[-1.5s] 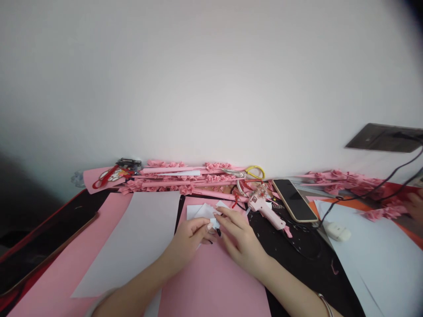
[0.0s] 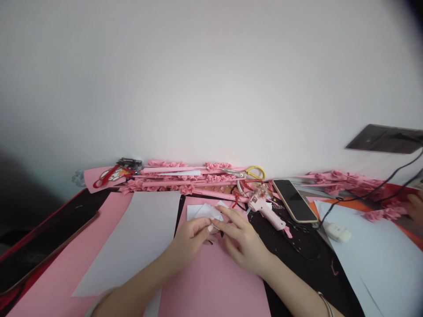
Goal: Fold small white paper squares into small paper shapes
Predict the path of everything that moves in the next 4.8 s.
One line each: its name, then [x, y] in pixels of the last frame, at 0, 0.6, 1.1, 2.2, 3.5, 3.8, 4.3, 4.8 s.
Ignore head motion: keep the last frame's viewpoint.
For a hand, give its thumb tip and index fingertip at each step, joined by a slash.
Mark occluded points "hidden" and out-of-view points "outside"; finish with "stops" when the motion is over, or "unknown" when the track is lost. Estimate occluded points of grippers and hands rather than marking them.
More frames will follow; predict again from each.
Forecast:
small folded white paper: [213, 227] [214, 229] [220, 232] [220, 244] [222, 241] [222, 243] [222, 244] [220, 239]
left hand: [214, 225]/[224, 226] [215, 227]/[223, 231] [216, 234]/[218, 246] [222, 247]/[216, 250] [220, 237]/[220, 246] [221, 239]/[219, 247] [221, 239]/[219, 246] [218, 235]/[217, 242]
right hand: [229, 235]/[212, 221] [229, 238]/[212, 225] [223, 231]/[222, 233] [220, 233]/[231, 245] [219, 229]/[227, 245] [218, 230]/[231, 246] [219, 231]/[229, 248] [220, 230]/[228, 245]

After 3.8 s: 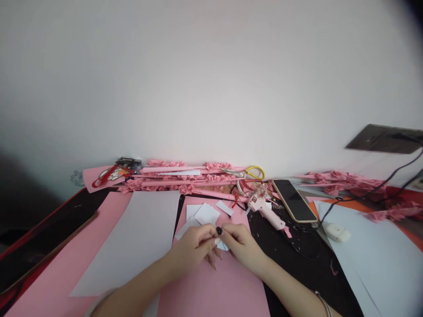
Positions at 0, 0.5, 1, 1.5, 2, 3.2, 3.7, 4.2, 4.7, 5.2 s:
small folded white paper: [221, 243] [221, 244] [219, 239] [216, 244] [215, 237] [212, 231] [213, 233] [215, 238] [214, 234] [217, 237]
left hand: [220, 239]/[218, 247] [220, 239]/[218, 246] [217, 235]/[216, 242] [220, 260]/[218, 243] [219, 241]/[213, 242] [217, 232]/[216, 241] [217, 234]/[216, 244] [218, 237]/[217, 246] [219, 234]/[219, 241] [220, 239]/[218, 249]
right hand: [218, 230]/[230, 246] [219, 231]/[229, 248] [219, 230]/[227, 245] [215, 244]/[228, 247] [222, 233]/[228, 242] [225, 229]/[216, 231] [222, 232]/[213, 234] [223, 239]/[208, 236] [229, 228]/[210, 230] [228, 222]/[221, 227]

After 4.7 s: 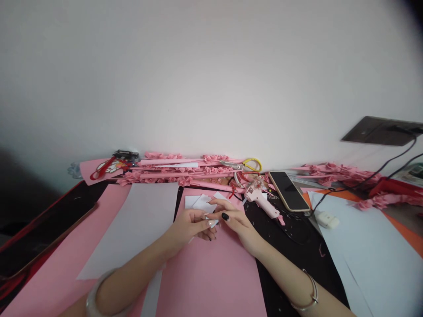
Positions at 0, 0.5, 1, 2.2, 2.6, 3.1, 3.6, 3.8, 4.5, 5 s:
small folded white paper: [212, 221] [215, 224] [217, 233] [216, 234] [215, 236] [215, 235] [212, 221] [211, 215] [209, 211] [210, 211]
left hand: [217, 221]/[217, 227] [217, 226]/[216, 235] [218, 236]/[215, 242] [219, 236]/[218, 241] [219, 237]/[218, 242] [221, 239]/[219, 243] [215, 221]/[215, 229] [213, 215]/[215, 222] [212, 213]/[216, 215] [213, 212]/[216, 215]
right hand: [226, 215]/[208, 217] [225, 210]/[218, 215] [216, 224]/[223, 239] [214, 224]/[222, 236] [215, 227]/[223, 238] [216, 227]/[225, 238] [225, 208]/[223, 217] [224, 208]/[221, 214] [224, 207]/[220, 210] [223, 209]/[219, 209]

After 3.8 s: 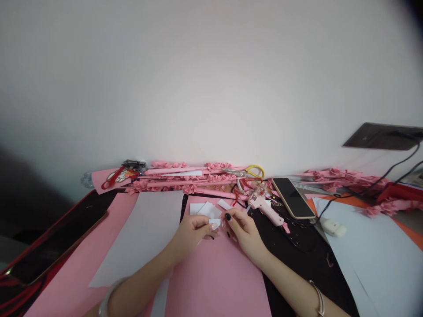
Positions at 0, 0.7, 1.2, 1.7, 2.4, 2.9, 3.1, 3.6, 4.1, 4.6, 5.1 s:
left hand: [217, 224]/[219, 230] [216, 221]/[219, 223] [216, 220]/[220, 223] [216, 219]/[221, 219] [217, 220]/[221, 221] [218, 220]/[222, 222] [217, 220]/[221, 222] [218, 223]/[222, 229] [213, 215]/[219, 226] [214, 219]/[219, 229] [213, 221]/[218, 231]
right hand: [227, 216]/[225, 222] [228, 216]/[224, 218] [227, 217]/[223, 218] [226, 219]/[223, 218] [226, 220]/[223, 219] [226, 220]/[223, 217] [225, 221]/[222, 219] [221, 222]/[223, 224] stops

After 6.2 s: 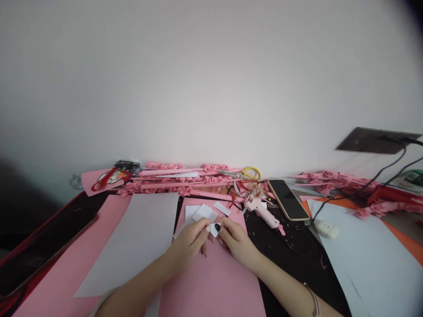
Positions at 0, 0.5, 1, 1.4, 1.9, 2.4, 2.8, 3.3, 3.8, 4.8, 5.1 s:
small folded white paper: [214, 230] [214, 231] [213, 232] [213, 232] [213, 230] [213, 229] [212, 228] [213, 233] [214, 246] [212, 225] [212, 228]
left hand: [210, 225]/[214, 237] [211, 228]/[212, 238] [211, 227]/[209, 241] [211, 226]/[207, 240] [211, 228]/[209, 239] [212, 229]/[210, 237] [212, 228]/[204, 223] [217, 241]/[212, 227] [215, 250]/[217, 227] [214, 226]/[217, 225] [215, 227]/[216, 231]
right hand: [216, 226]/[221, 237] [216, 231]/[217, 239] [214, 234]/[217, 242] [214, 233]/[220, 247] [215, 233]/[217, 246] [217, 231]/[215, 240] [219, 230]/[223, 239] [217, 232]/[225, 244] [213, 238]/[217, 253] [221, 228]/[211, 216] [218, 228]/[210, 224]

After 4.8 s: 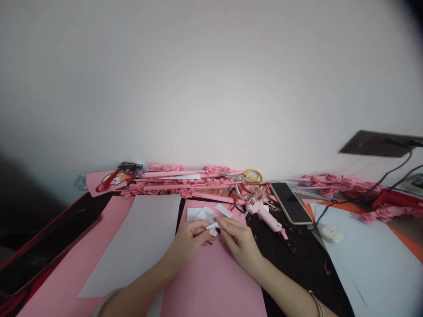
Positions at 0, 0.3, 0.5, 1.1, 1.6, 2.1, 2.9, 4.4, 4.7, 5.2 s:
small folded white paper: [213, 229] [213, 232] [214, 233] [211, 232] [211, 230] [215, 237] [215, 237] [216, 238] [217, 239] [218, 249]
left hand: [215, 230]/[219, 229] [216, 231]/[217, 234] [216, 230]/[217, 237] [212, 226]/[215, 232] [214, 229]/[215, 231] [217, 236]/[219, 230] [218, 240]/[213, 224] [218, 238]/[215, 218] [218, 239]/[215, 218] [218, 251]/[219, 224]
right hand: [222, 231]/[212, 219] [219, 232]/[211, 227] [218, 230]/[215, 232] [225, 241]/[212, 232] [227, 238]/[212, 229] [224, 226]/[223, 232] [220, 235]/[210, 228] [225, 230]/[211, 237] [226, 230]/[213, 240] [217, 242]/[228, 252]

